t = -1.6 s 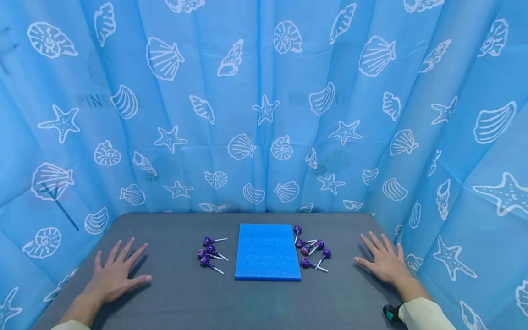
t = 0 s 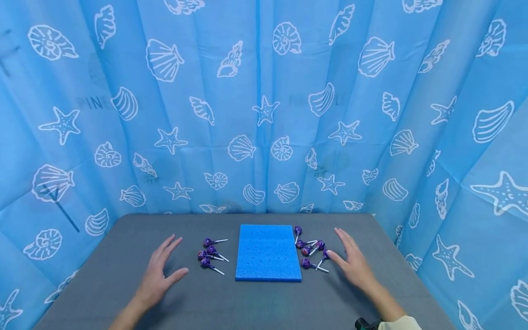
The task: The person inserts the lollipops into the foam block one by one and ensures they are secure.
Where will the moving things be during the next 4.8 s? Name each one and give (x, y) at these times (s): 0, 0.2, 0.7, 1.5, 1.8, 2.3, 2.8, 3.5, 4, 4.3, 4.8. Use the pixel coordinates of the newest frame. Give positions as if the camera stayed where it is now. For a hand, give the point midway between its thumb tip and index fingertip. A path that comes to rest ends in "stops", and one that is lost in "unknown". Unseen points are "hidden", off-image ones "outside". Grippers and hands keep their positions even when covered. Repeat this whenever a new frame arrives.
purple lollipop: (307, 264) (307, 264) (307, 264) (307, 264) (307, 264) (307, 264) (305, 263) (310, 246) (303, 233) (298, 225) (294, 218)
left hand: (190, 252) (198, 253) (220, 261) (244, 267) (248, 269) (249, 271) stops
right hand: (337, 239) (332, 240) (321, 246) (310, 257) (309, 260) (307, 263) (306, 264) (314, 246) (307, 234) (303, 226) (299, 218)

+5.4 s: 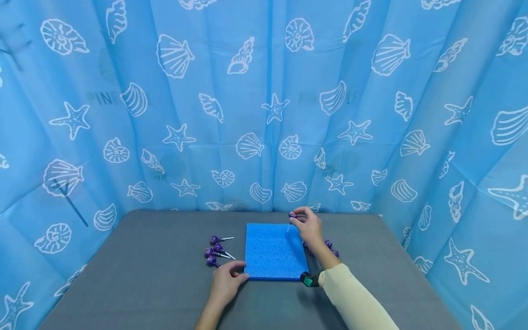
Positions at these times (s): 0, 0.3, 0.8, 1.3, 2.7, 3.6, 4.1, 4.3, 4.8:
right hand: (297, 216) (295, 218) (293, 219) (291, 222) (297, 219) (316, 225) (315, 234) (312, 237) (310, 240)

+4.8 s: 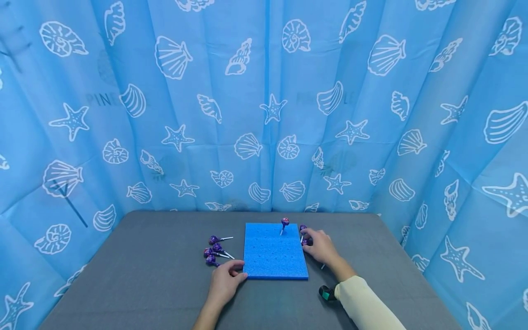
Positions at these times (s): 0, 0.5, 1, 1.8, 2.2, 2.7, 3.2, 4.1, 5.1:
purple lollipop: (308, 241) (310, 239) (311, 230) (302, 221) (297, 220) (293, 223) stops
right hand: (308, 239) (310, 237) (312, 230) (306, 218) (301, 217) (298, 219) (297, 220) (296, 222) (312, 221)

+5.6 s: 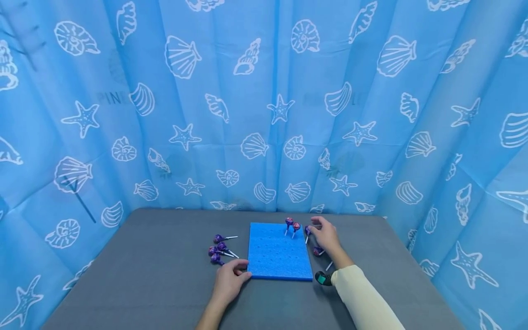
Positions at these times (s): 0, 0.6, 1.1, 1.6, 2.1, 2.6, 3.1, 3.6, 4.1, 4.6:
purple lollipop: (308, 230) (309, 228) (308, 229) (310, 228) (315, 216) (313, 202) (303, 196) (290, 197) (282, 209) (281, 214)
right hand: (316, 223) (313, 226) (312, 230) (314, 227) (319, 216) (316, 201) (307, 195) (294, 196) (286, 207) (285, 212)

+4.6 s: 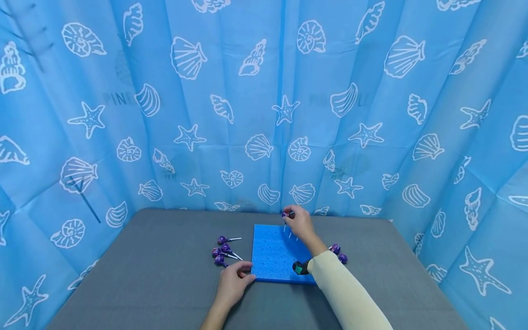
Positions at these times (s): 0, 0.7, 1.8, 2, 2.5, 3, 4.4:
right hand: (289, 214) (288, 217) (291, 215) (292, 214) (298, 219) (306, 231) (326, 250)

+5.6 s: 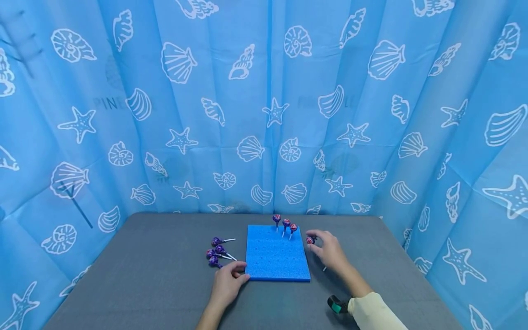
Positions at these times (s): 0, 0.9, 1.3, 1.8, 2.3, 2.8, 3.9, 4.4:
purple lollipop: (311, 240) (292, 224) (283, 220) (276, 220) (272, 221) stops
right hand: (312, 240) (295, 223) (287, 218) (278, 218) (275, 219) (273, 220) (273, 223) (273, 226)

